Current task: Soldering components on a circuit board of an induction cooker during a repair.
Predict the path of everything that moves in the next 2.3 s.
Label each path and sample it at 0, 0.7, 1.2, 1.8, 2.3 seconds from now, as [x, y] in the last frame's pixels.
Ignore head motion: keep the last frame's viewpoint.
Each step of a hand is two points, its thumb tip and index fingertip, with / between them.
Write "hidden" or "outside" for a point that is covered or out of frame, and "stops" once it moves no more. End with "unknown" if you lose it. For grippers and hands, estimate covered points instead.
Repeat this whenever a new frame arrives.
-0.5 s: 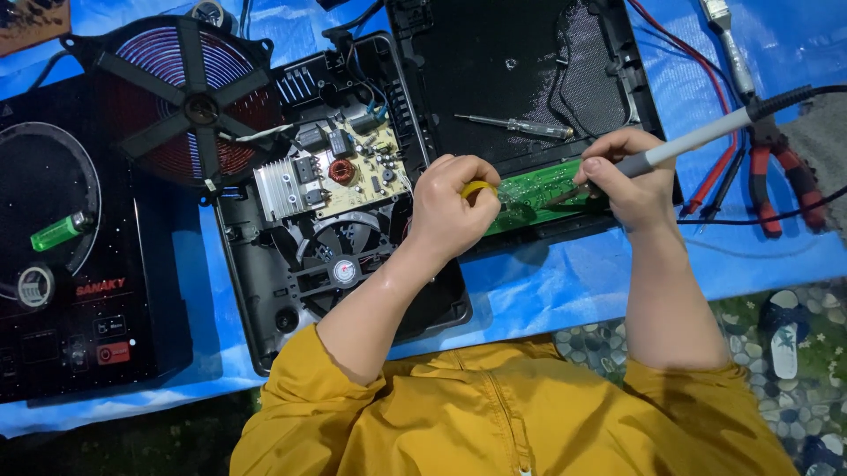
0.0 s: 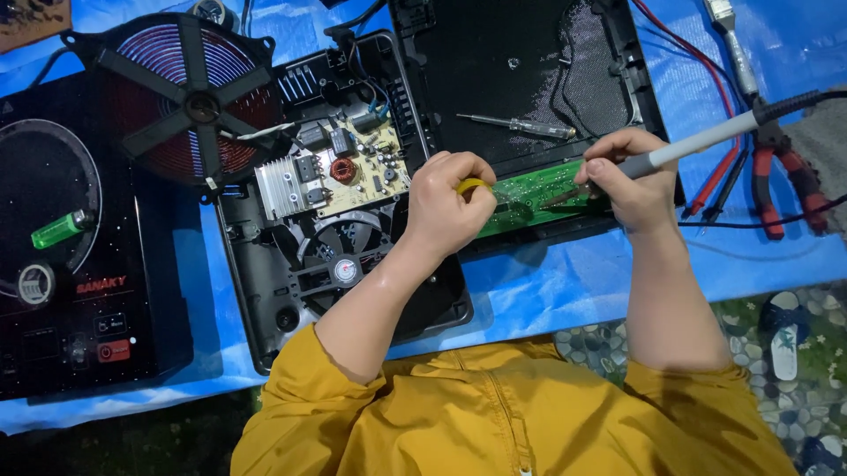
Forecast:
grey and white soldering iron: [678, 148] [666, 153] [656, 156] [654, 156] [647, 158]
right hand: [586, 159]/[587, 155] [577, 163]/[581, 158] [568, 169]/[574, 160] [567, 173]/[573, 162] [562, 176]/[567, 165]

